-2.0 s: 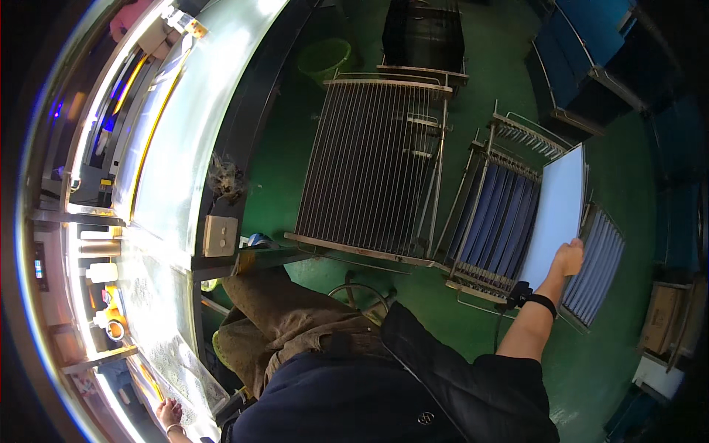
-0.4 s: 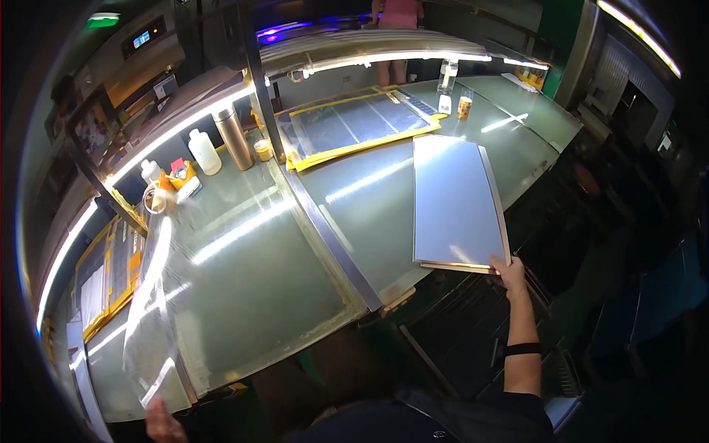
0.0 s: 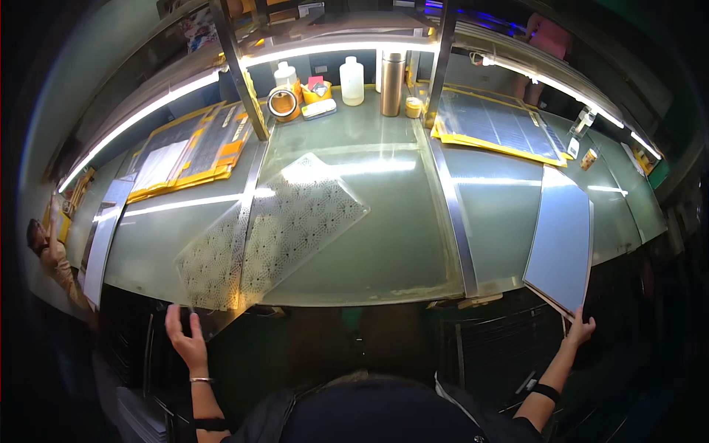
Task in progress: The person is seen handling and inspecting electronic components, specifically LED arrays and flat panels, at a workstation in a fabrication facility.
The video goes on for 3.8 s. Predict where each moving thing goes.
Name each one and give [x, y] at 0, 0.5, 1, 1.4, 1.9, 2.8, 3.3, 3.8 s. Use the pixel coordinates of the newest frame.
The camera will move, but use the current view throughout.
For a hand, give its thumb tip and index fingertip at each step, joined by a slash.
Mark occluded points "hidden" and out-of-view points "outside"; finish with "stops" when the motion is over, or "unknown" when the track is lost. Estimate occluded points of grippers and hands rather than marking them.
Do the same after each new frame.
pale blue flat panel: [562, 241] [561, 240] [565, 259] [575, 250] [570, 247] [402, 236] [374, 245] [374, 245]
transparent film with black dot pattern: [266, 236] [264, 236] [245, 230] [241, 228] [251, 232] [179, 225] [219, 235] [318, 235]
left hand: [195, 319]/[178, 309] [192, 316]/[195, 310] [185, 306]/[184, 296] [187, 306]/[186, 295] [189, 306]/[188, 295] [160, 311]/[155, 296] [169, 316]/[167, 302] [193, 300]/[198, 286]
right hand: [579, 309]/[588, 312] [518, 291]/[530, 280] [540, 311]/[545, 312] [562, 317]/[565, 316] [584, 320]/[580, 320] [531, 262]/[526, 253] [504, 244]/[508, 235] [506, 231]/[473, 231]

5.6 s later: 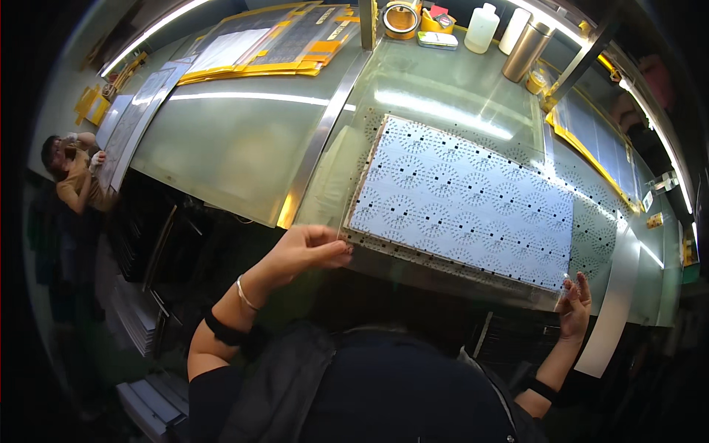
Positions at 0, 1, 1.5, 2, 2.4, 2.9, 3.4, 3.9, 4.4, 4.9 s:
transparent film with black dot pattern: [479, 202] [471, 202] [475, 205] [467, 201] [467, 210] [482, 217] [483, 217] [462, 206] stops
left hand: [342, 242]/[348, 247] [354, 225]/[374, 205] unknown
right hand: [575, 286]/[578, 273] [572, 270]/[575, 262] [574, 271]/[576, 262] [573, 273]/[575, 264] [582, 254]/[582, 228] [565, 213]/[564, 198] [563, 213]/[560, 200] [551, 213]/[562, 203] [545, 209]/[559, 198] [544, 207]/[560, 195]

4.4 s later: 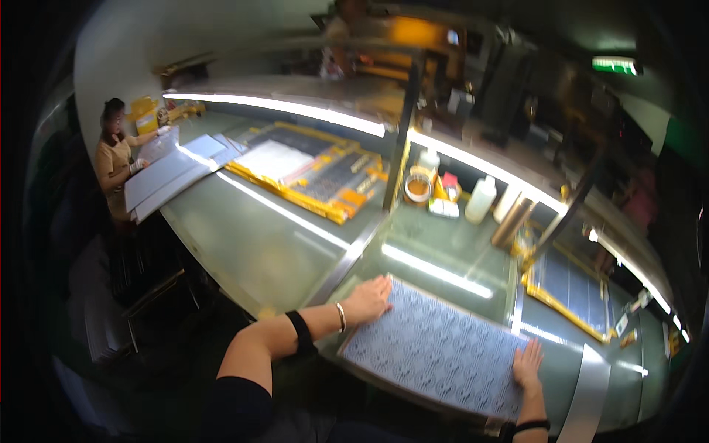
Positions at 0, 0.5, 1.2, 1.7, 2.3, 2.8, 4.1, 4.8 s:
left hand: [390, 306]/[389, 284] [390, 299]/[393, 289] [399, 292]/[398, 291] [390, 297]/[393, 291] [392, 295]/[394, 290] [390, 294]/[393, 291] [334, 125]/[285, 71] [388, 309]/[379, 277]
right hand: [517, 352]/[532, 342] [516, 350]/[533, 339] [520, 415]/[539, 394] [521, 414]/[538, 396] [519, 418]/[539, 398] [516, 412]/[540, 386] [514, 391]/[529, 379] [510, 395]/[528, 384]

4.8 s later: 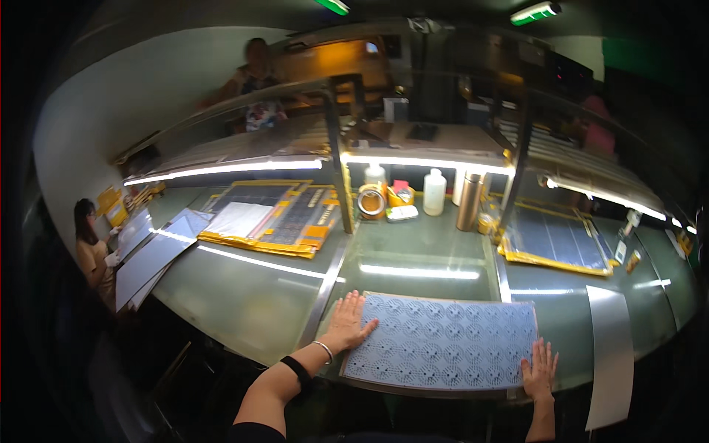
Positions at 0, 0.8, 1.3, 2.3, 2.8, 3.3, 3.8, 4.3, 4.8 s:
pale blue flat panel: [443, 343] [443, 343] [443, 343] [439, 348] [353, 314] [255, 71] hidden hidden hidden
transparent film with black dot pattern: [443, 343] [443, 343] [443, 343] [439, 348] [353, 314] [255, 71] hidden hidden hidden
panel covered with patterned film: hidden [268, 141] [268, 141] [268, 141] [268, 141] [268, 141] [268, 141] [272, 136] [237, 194]
left hand: [375, 321]/[358, 296] [377, 374]/[362, 336] [369, 391]/[355, 362] [351, 387]/[359, 383] [217, 360]/[220, 345] [213, 123]/[220, 115] [305, 176]/[303, 176] [276, 171]/[269, 167] [214, 272]/[216, 256]
right hand: [524, 361]/[538, 344] [536, 363]/[542, 353] [527, 366]/[539, 346] [525, 356]/[535, 340] [543, 358]/[543, 351] [529, 365]/[534, 356] [532, 367]/[533, 362] stops

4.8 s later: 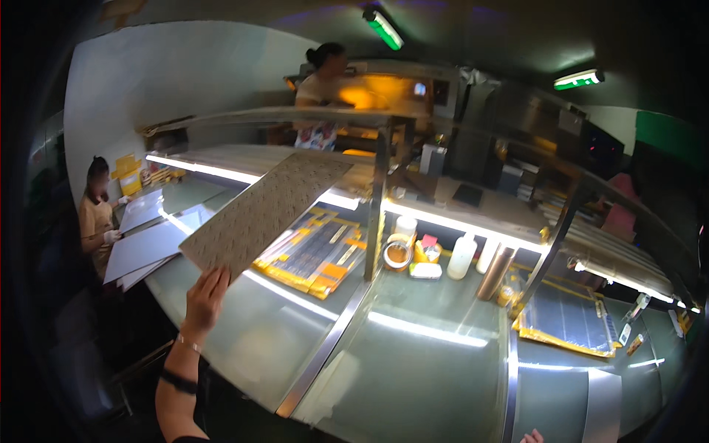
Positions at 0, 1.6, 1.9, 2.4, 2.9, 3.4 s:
pale blue flat panel: [603, 408] [603, 408] [643, 356] [460, 394] [463, 388] [467, 414]
panel covered with patterned film: [264, 213] [285, 331] [263, 342] [278, 338] stops
left hand: [219, 288]/[225, 274] [237, 388]/[239, 380] [233, 394]/[235, 388] [206, 390]/[205, 385] [331, 409]/[335, 396] outside

